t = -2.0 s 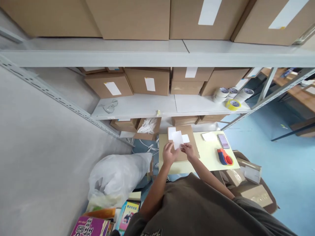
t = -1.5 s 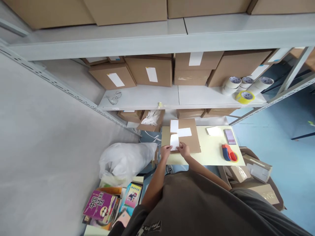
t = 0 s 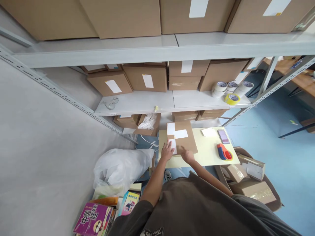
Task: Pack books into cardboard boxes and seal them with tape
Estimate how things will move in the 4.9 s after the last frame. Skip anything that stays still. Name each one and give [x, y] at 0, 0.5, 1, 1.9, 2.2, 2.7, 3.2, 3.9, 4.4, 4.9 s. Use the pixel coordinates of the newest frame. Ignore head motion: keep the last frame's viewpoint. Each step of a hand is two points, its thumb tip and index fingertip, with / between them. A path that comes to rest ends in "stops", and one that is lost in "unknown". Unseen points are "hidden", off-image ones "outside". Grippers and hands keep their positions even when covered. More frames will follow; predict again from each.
sealed cardboard box: [183, 137] [182, 138] [176, 136] [184, 131] [210, 136] [256, 160] [269, 160] [257, 185] stops
white adhesive label: [172, 146] [169, 145] hidden hidden hidden hidden hidden hidden hidden [239, 173]
right hand: [184, 153]/[182, 147] [195, 148]/[194, 144] [189, 144]/[190, 136] [198, 150]/[201, 140] [225, 159]/[230, 151] [290, 189]/[290, 184] outside [313, 179]/[314, 174] [255, 148]/[256, 141] [228, 142]/[230, 134]

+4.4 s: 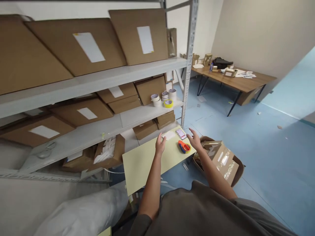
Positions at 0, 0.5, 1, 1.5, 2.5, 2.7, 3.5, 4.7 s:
orange and blue tape dispenser: [184, 147] [184, 147] [183, 145] [184, 146] [158, 139] [152, 142] [145, 143] [149, 112]
left hand: [166, 136]/[163, 132] [151, 144]/[149, 140] [170, 149]/[168, 146] [172, 160]/[170, 158] [151, 146]/[153, 144] [142, 146]/[148, 147] [132, 144]/[138, 143] [133, 130]/[124, 126]
right hand: [187, 134]/[188, 129] [171, 138]/[172, 131] [183, 145]/[183, 142] [182, 149]/[183, 147] [159, 145]/[161, 142] [154, 147]/[157, 144] [148, 148]/[150, 141] [150, 115]/[148, 112]

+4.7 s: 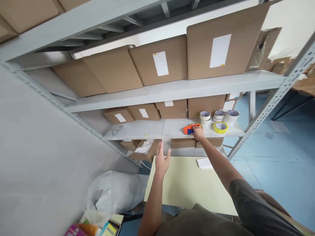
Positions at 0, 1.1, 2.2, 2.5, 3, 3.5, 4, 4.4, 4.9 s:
dark illustrated comic book: hidden hidden outside outside outside outside outside [134, 179] [173, 162]
purple book: [74, 231] [74, 231] outside outside outside outside outside [81, 232] [81, 232]
left hand: [169, 149]/[163, 140] [115, 213]/[113, 203] outside outside outside outside outside [126, 199]/[125, 188] [163, 174]/[164, 164]
right hand: [192, 132]/[192, 127] [138, 185]/[135, 176] outside outside outside outside outside/[76, 225] [144, 185]/[146, 178] [182, 176]/[183, 166]

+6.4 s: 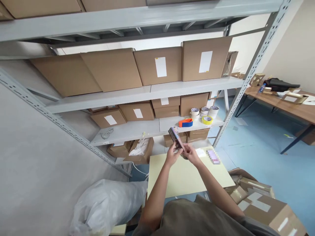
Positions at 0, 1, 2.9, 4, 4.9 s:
orange and blue tape dispenser: [186, 123] [186, 123] [186, 123] [184, 123] [200, 158]
dark illustrated comic book: [177, 141] [172, 148] [158, 165] stops
left hand: [179, 150]/[175, 142] [165, 154]/[163, 146] [156, 172]/[155, 166] [180, 145]/[176, 141] [174, 161]/[174, 159]
right hand: [181, 152]/[181, 145] [184, 154]/[184, 151] [168, 163]/[170, 159] [186, 126]/[184, 122] [202, 161]/[200, 159]

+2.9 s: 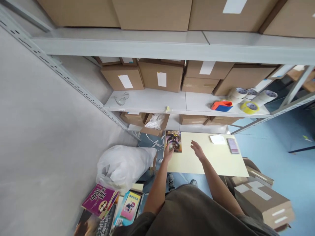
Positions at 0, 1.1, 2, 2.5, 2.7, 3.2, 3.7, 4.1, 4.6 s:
orange and blue tape dispenser: [222, 106] [219, 105] [222, 146] [229, 159] [229, 160] [233, 161] stops
left hand: [174, 150]/[172, 143] [211, 132]/[205, 125] [199, 146]/[196, 143] [196, 157]/[194, 153] [199, 159]/[196, 155] [170, 187]/[165, 182] [125, 205]/[122, 200] [122, 174]/[120, 170] unknown
right hand: [190, 145]/[191, 141] [220, 109]/[218, 103] [224, 150]/[222, 148] [231, 164]/[229, 162] [231, 160]/[231, 157] [192, 155]/[188, 147] [143, 174]/[140, 166] [124, 169]/[124, 161] [112, 181]/[113, 182]

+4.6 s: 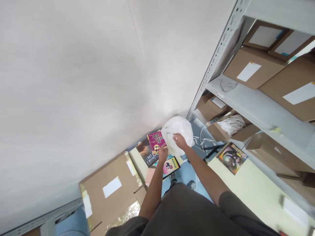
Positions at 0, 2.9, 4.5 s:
dark illustrated comic book: [232, 158] [232, 158] [228, 150]
white foam wrapping sheet: [172, 142] [250, 196] [246, 191]
right hand: [174, 137]/[172, 137] [262, 222]/[264, 221] [228, 162]/[230, 158]

